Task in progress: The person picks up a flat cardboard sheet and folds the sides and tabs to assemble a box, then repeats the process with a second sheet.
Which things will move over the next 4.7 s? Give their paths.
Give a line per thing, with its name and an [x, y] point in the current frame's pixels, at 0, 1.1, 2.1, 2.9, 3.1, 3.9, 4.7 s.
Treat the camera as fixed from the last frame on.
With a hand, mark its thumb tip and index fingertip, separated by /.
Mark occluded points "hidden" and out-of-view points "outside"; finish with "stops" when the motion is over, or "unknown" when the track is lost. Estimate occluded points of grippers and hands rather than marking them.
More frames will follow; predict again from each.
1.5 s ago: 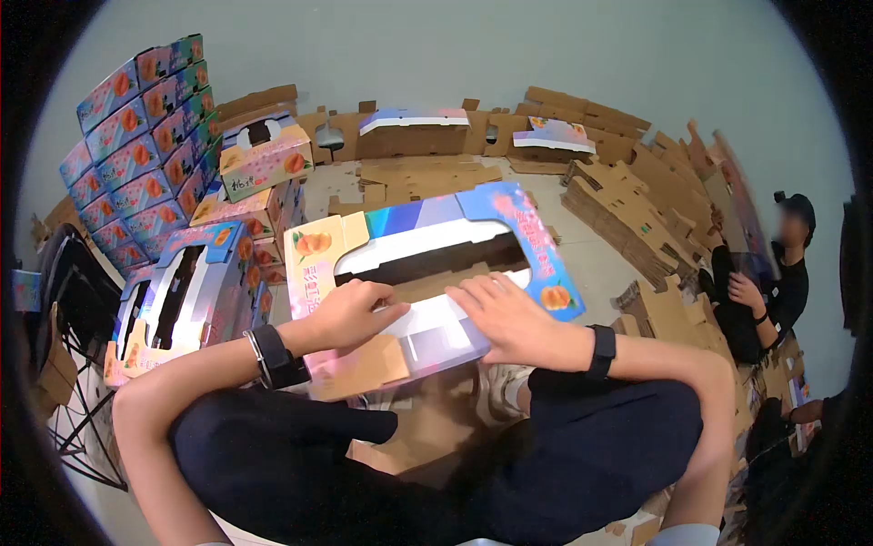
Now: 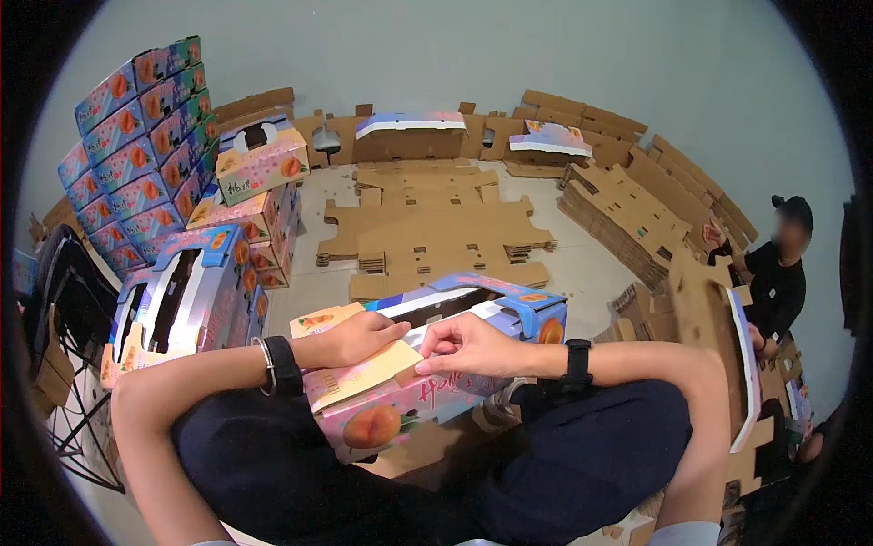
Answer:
colorful printed peach box: [434, 360] [434, 355] [428, 359] [425, 361] [429, 360] [392, 291] [366, 268]
left hand: [407, 323]/[390, 344] [402, 316]/[392, 342] [407, 324]/[394, 338] [405, 314]/[390, 333] [410, 336]/[401, 348] [411, 309]/[398, 323] [413, 292]/[400, 293]
right hand: [420, 371]/[422, 366] [420, 351]/[420, 350] [435, 363]/[427, 360] [432, 344]/[426, 350] [418, 360]/[415, 366] [401, 399]/[405, 355] [452, 355]/[418, 321]

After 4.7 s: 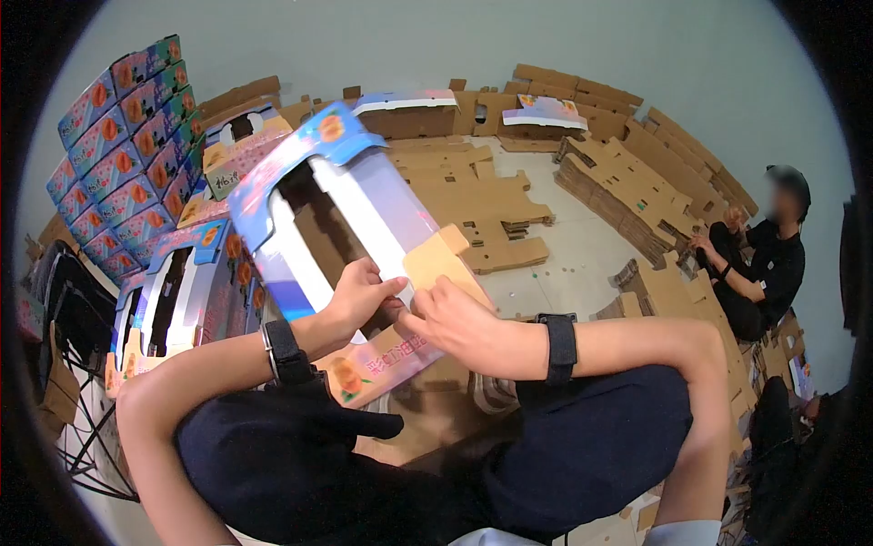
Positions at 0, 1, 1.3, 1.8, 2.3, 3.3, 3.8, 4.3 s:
colorful printed peach box: [355, 254] [379, 321] [370, 296] [385, 296] [383, 289] [395, 290] [392, 296] [395, 303]
left hand: [405, 275]/[392, 277] [409, 363]/[382, 349] [408, 333]/[382, 324] [412, 330]/[395, 323] [411, 325]/[392, 321] [423, 324]/[401, 326] [418, 332]/[399, 326] [418, 341]/[404, 330]
right hand: [449, 339]/[411, 306] [476, 325]/[450, 307] [431, 376]/[415, 366] [427, 378]/[408, 372] [419, 370]/[414, 365] [423, 385]/[422, 370] [431, 383]/[427, 366] [429, 395]/[424, 382]

